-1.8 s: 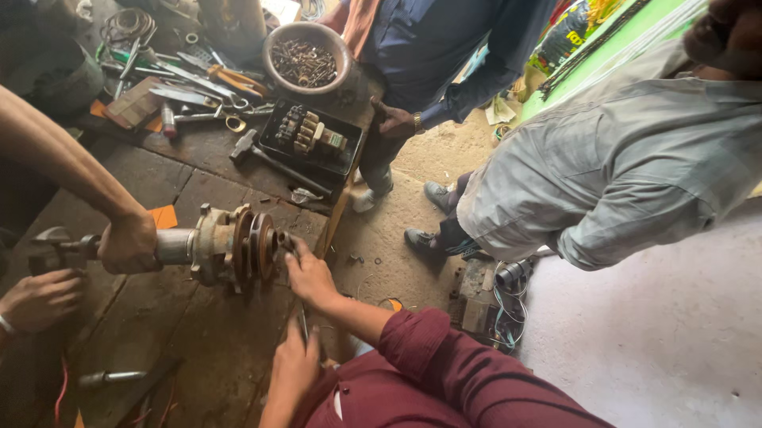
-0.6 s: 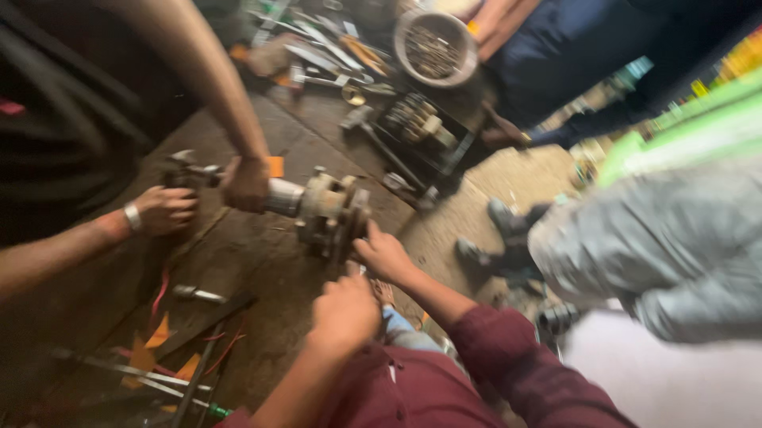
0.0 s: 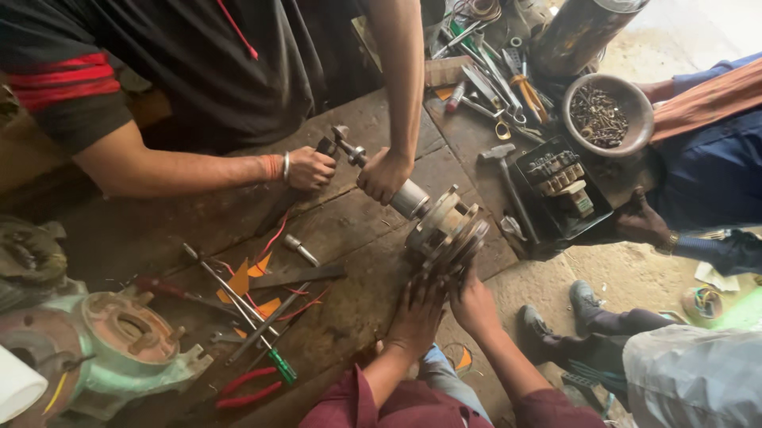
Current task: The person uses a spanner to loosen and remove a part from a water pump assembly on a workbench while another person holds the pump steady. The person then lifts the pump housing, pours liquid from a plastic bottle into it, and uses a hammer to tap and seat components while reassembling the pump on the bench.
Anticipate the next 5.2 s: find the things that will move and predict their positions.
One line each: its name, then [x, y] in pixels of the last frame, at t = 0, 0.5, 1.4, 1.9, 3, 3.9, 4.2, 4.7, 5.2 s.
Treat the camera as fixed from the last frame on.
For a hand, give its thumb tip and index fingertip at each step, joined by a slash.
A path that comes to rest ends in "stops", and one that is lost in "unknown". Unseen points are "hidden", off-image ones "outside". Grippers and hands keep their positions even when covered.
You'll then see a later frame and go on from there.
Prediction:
steel offset ring spanner: [450, 271] [456, 309] [446, 294] [442, 299] [451, 289] [434, 299] [443, 297] [479, 259] [462, 273]
left hand: [448, 309]/[445, 273] [444, 352]/[437, 310] [441, 318]/[427, 319] [439, 331]/[426, 312] [468, 325]/[455, 303] [420, 350]/[418, 311] [443, 330]/[436, 306] [525, 277]/[498, 272] [491, 256]/[490, 247]
right hand: [446, 277]/[472, 241] [458, 277]/[481, 250] [459, 253]/[446, 248] [451, 261]/[465, 235] [450, 262]/[442, 250] [445, 278]/[453, 250] [446, 268]/[441, 257] [464, 249]/[455, 251] [471, 242]/[455, 241]

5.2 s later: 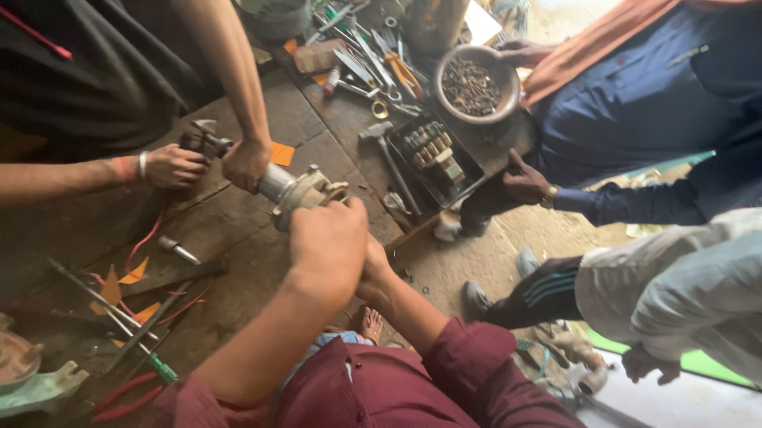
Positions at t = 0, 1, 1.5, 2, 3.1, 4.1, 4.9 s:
steel offset ring spanner: [335, 252] [322, 280] [333, 273] [335, 283] [331, 275] [339, 281] [315, 291]
left hand: [345, 230]/[346, 221] [296, 328]/[301, 300] [333, 299]/[321, 275] [331, 313]/[325, 295] [329, 320]/[328, 289] [341, 326]/[328, 314] [306, 331]/[289, 335]
right hand: [342, 221]/[324, 221] [330, 265]/[345, 234] [338, 258]/[350, 228] [344, 262]/[354, 235] [342, 242]/[334, 231] [340, 252]/[347, 221] [330, 255]/[339, 230]

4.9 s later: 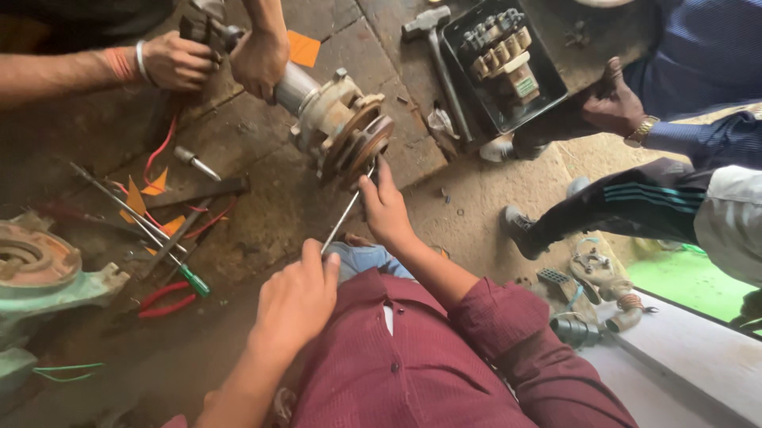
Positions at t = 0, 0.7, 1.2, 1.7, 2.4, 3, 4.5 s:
steel offset ring spanner: [343, 218] [358, 221] [336, 227] [334, 215] [348, 217] [343, 239] [353, 230]
left hand: [332, 261]/[315, 262] [371, 231]/[371, 246] [329, 277]/[322, 301] [309, 248]/[318, 279] [363, 255]/[361, 241] [336, 294]/[332, 330] [347, 260]/[339, 276]
right hand: [362, 177]/[374, 148] [363, 196]/[374, 192] [356, 184]/[341, 193] [363, 172]/[340, 180] [360, 202]/[370, 193] [365, 192]/[351, 197] [364, 203]/[376, 195]

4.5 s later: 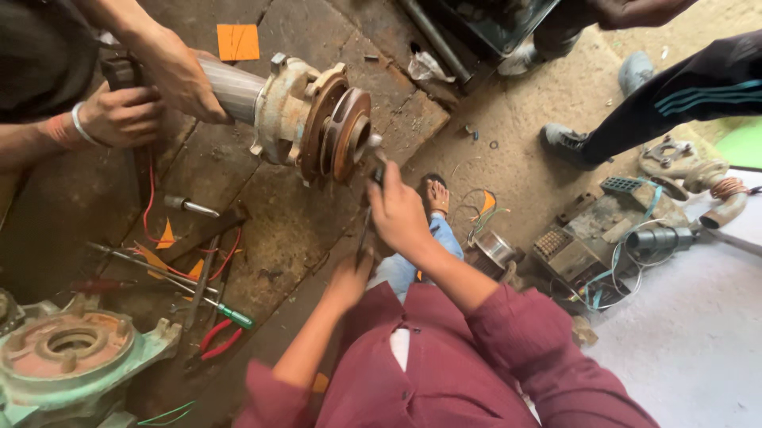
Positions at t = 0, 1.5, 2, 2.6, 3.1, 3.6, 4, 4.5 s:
steel offset ring spanner: [369, 214] [390, 181] [359, 202] [346, 208] [383, 202] [349, 210] [399, 170] [336, 215]
left hand: [375, 246]/[373, 262] [412, 209]/[406, 210] [358, 263]/[355, 265] [336, 261]/[329, 262] [406, 259]/[399, 264] [349, 262]/[342, 263] [423, 202]/[418, 210] [332, 270]/[326, 282]
right hand: [369, 184]/[381, 169] [375, 163]/[381, 147] [360, 147]/[356, 157] [333, 157]/[334, 143] [360, 154]/[371, 160] [337, 159]/[338, 158] [381, 158]/[391, 144] [342, 153]/[339, 167]

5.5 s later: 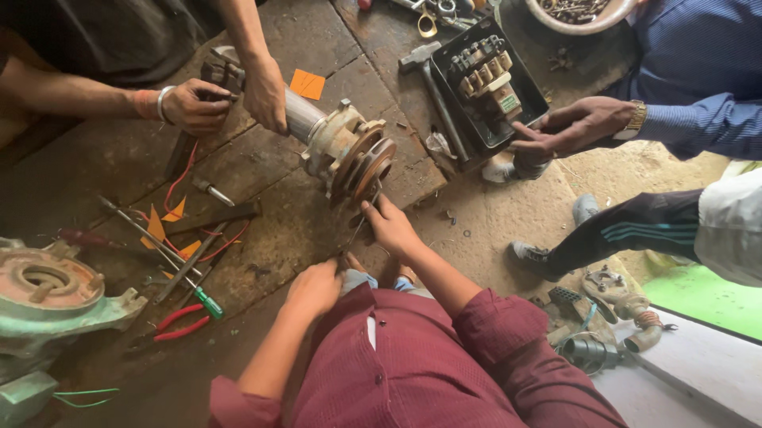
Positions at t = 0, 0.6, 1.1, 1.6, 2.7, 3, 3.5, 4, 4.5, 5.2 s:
steel offset ring spanner: [357, 228] [368, 235] [288, 267] [295, 270] [366, 241] [365, 231] [363, 220] [374, 231] [367, 219] [344, 237]
left hand: [344, 272]/[338, 266] [344, 263]/[337, 254] [288, 302]/[291, 304] [291, 309]/[293, 311] [355, 272]/[355, 270] [360, 260]/[374, 258] [356, 258]/[351, 257] [365, 275]/[357, 271] [360, 270]/[358, 242] [326, 294]/[330, 288]
right hand: [364, 203]/[364, 202] [396, 171]/[384, 179] [377, 168]/[374, 171] [374, 166]/[373, 173] [390, 186]/[376, 189] [380, 170]/[369, 185] [371, 179]/[376, 183] [386, 195]/[382, 203] [383, 174]/[368, 186] [375, 181]/[362, 195]

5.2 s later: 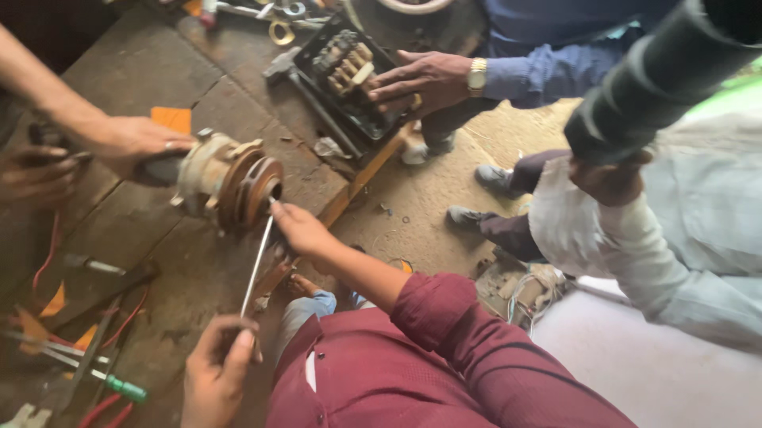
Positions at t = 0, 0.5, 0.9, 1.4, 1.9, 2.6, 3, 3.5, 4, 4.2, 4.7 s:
steel offset ring spanner: [256, 267] [256, 214] [277, 222] [214, 290] [175, 302] [229, 280] [234, 268] [280, 254] [282, 230] [282, 231] [338, 171]
left hand: [250, 333]/[256, 325] [304, 279]/[294, 272] [294, 279]/[300, 269] [202, 354]/[214, 348] [182, 363]/[189, 354] [200, 339]/[211, 330] [208, 329]/[222, 319] [255, 304]/[276, 285] [272, 270]/[283, 264] [285, 271]/[281, 242] [349, 158]/[318, 145]
right hand: [272, 201]/[265, 217] [263, 219]/[268, 205] [271, 221]/[278, 212] [287, 183]/[288, 186] [286, 183]/[288, 178] [286, 199]/[287, 186] [286, 202]/[287, 188] [298, 205]/[299, 193] [295, 197]/[287, 193] [294, 191]/[285, 193] [275, 180]/[263, 186]

